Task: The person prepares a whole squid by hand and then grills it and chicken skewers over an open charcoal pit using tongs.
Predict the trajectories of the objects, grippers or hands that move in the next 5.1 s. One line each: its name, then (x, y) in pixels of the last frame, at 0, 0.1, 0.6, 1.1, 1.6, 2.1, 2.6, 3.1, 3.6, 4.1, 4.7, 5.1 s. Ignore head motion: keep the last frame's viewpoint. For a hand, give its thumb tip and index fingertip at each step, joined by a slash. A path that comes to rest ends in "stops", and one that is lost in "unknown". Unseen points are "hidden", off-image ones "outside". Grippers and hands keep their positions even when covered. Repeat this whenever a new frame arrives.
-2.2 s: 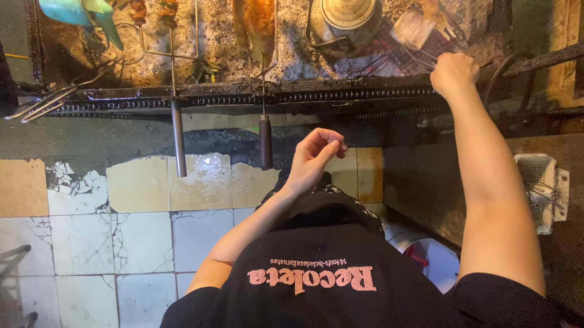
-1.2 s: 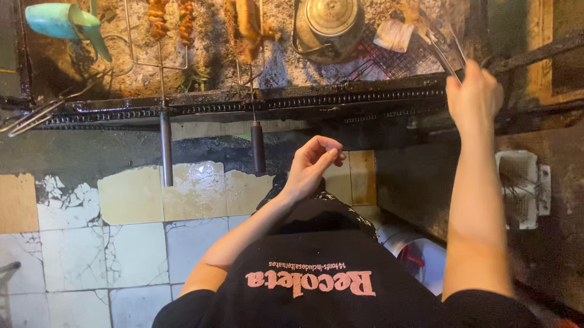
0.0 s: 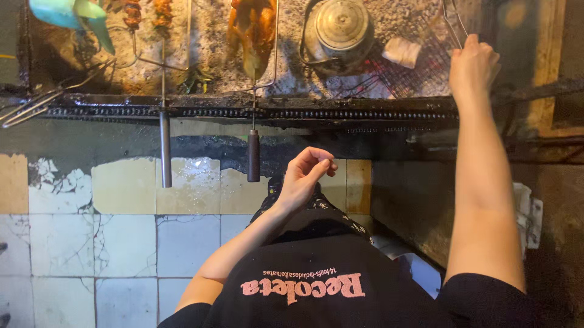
metal tongs: (454, 26) (463, 34) (432, 77) (432, 49) (466, 48) (414, 131) (415, 131) (406, 136) (396, 137) (396, 134) (395, 132) (417, 116)
squid tentacles: (434, 20) (442, 13) (421, 47) (421, 45) (427, 46) stops
left hand: (326, 162)/(331, 160) (332, 164)/(336, 162) (337, 167)/(341, 166) (329, 169)/(333, 166) (319, 165)/(323, 163) (364, 182)/(368, 179) (338, 175)/(340, 163) (343, 177)/(345, 166) (342, 178)/(345, 167) (343, 179)/(346, 168) (342, 178)/(345, 167) (338, 175)/(340, 165)
right hand: (462, 52)/(469, 48) (462, 60)/(467, 61) (443, 96)/(454, 92) (444, 72)/(452, 70) (467, 90)/(481, 83) (384, 181)/(389, 180) (399, 169)/(422, 161) (396, 177)/(421, 166) (389, 170)/(413, 156) (390, 168)/(411, 154) (390, 167)/(413, 153) (418, 148)/(433, 131)

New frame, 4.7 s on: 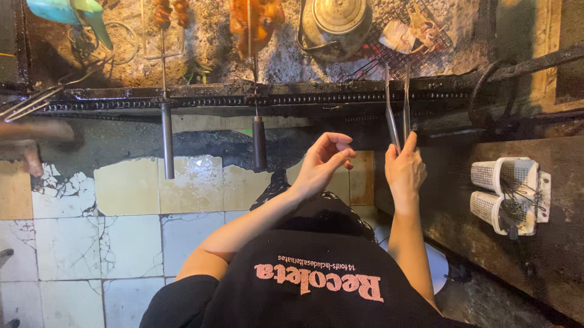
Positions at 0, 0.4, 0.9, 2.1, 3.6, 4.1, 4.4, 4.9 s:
metal tongs: (397, 111) (417, 93) (431, 46) (406, 48) (436, 63) (354, 101) (352, 93) (361, 96)
left hand: (347, 151)/(350, 142) (343, 149)/(345, 140) (331, 148)/(332, 139) (339, 152)/(342, 144) (406, 108)/(418, 104) (365, 131)/(369, 114) (366, 137)/(371, 116) (366, 138)/(363, 113)
right hand: (392, 146)/(415, 132) (420, 125)/(434, 107) (426, 69)/(427, 69) (419, 68)/(430, 62) (399, 116)/(402, 110) (346, 148)/(359, 129) (354, 152)/(369, 130) (372, 144)/(391, 119)

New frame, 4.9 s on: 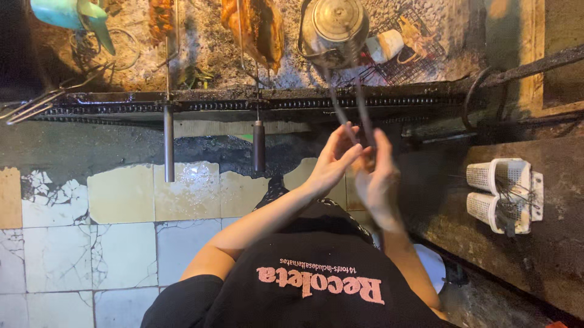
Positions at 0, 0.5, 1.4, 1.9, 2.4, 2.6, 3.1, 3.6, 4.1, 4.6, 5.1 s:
metal tongs: (351, 108) (439, 68) (429, 55) (456, 41) (422, 77) (441, 61) (426, 51) (431, 53) (447, 72) (428, 57) (447, 58)
squid tentacles: (414, 39) (414, 39) (412, 35) (434, 24) (415, 46) stops
left hand: (357, 148)/(354, 124) (335, 143)/(334, 128) (337, 145)/(336, 132) (338, 147)/(339, 134) (340, 149)/(341, 137) (338, 150)/(340, 139) (328, 154)/(328, 145) (332, 149)/(333, 140) (335, 147)/(336, 138) (320, 153)/(320, 145) (337, 152)/(338, 143)
right hand: (362, 153)/(380, 129) (447, 92)/(455, 88) (437, 81)/(445, 71) (467, 70)/(473, 66) (437, 87)/(442, 82) (454, 81)/(461, 75) (428, 67)/(441, 61) (439, 74)/(445, 75) (443, 109)/(454, 106) (427, 73)/(436, 73) (446, 82)/(462, 85)

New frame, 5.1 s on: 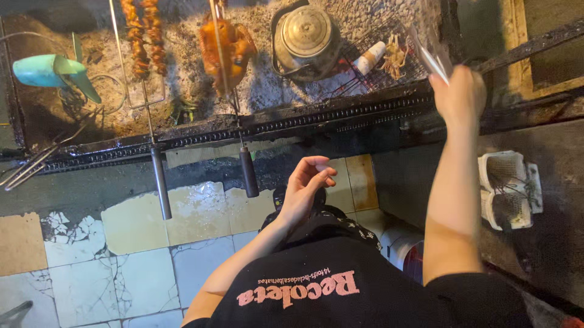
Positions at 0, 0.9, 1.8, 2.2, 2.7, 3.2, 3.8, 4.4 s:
metal tongs: (432, 55) (427, 74) (443, 55) (442, 74) (423, 97) (383, 82) (419, 69) (397, 77)
white squid body: (370, 57) (370, 57) (370, 57) (370, 57) (370, 57) (370, 57) (366, 68) (378, 73)
squid tentacles: (394, 57) (407, 62) (420, 34) (403, 58) stops
left hand: (326, 174)/(327, 164) (309, 183)/(310, 172) (311, 181)/(312, 171) (309, 180)/(310, 171) (314, 180)/(316, 170) (309, 182)/(312, 171) (310, 178)/(313, 168) (310, 183)/(313, 173)
right hand: (434, 80)/(451, 80) (435, 83)/(444, 94) (451, 84)/(461, 74) (457, 97)/(471, 93) (425, 138)/(447, 117) (398, 100)/(408, 87) (430, 90)/(431, 91) (412, 90)/(424, 77)

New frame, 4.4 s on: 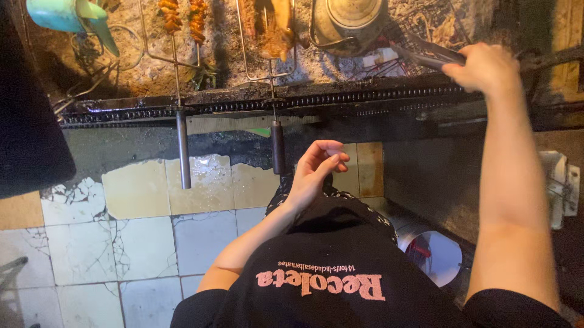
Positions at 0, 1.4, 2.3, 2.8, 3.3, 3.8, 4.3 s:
metal tongs: (429, 55) (475, 40) (369, 87) (416, 83) (407, 82) (435, 73) (527, 91)
left hand: (335, 158)/(339, 148) (336, 157)/(339, 148) (370, 139)/(379, 133) (357, 121)/(380, 121) (335, 131)/(335, 123) (74, 53)/(173, 19) outside
right hand: (444, 69)/(457, 56) (481, 65)/(504, 60) (347, 163)/(371, 139) (381, 151)/(368, 152) (385, 146)/(385, 138) (412, 136)/(417, 130) (523, 151)/(556, 142)

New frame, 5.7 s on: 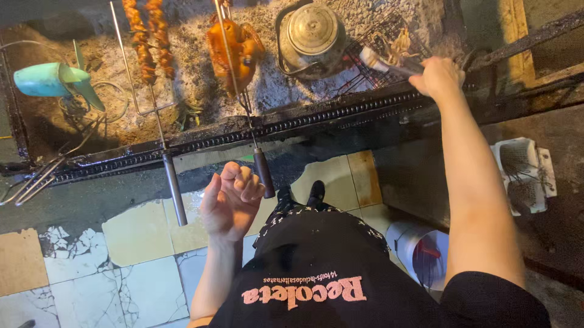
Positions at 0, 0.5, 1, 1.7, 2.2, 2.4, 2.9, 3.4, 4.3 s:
metal tongs: (401, 67) (394, 72) (396, 62) (399, 72) (394, 74) (413, 69) (403, 71) (411, 60) (396, 97)
white squid body: (373, 59) (369, 62) (378, 51) (360, 77) (357, 66) (380, 49) (381, 54) (372, 61) (372, 61)
left hand: (213, 177)/(233, 177) (217, 175)/(237, 174) (223, 179)/(241, 178) (222, 178)/(241, 177) (218, 181)/(234, 180) (221, 178)/(236, 178) (226, 175)/(241, 175) (227, 174)/(243, 176) (236, 171)/(252, 173)
right hand: (413, 78)/(423, 68) (408, 86)/(417, 76) (404, 81)/(418, 73) (415, 85)/(427, 66) (411, 89)/(420, 79) (423, 88)/(431, 76) (416, 87)/(430, 79) (410, 81)/(424, 74) (426, 128)/(434, 105)

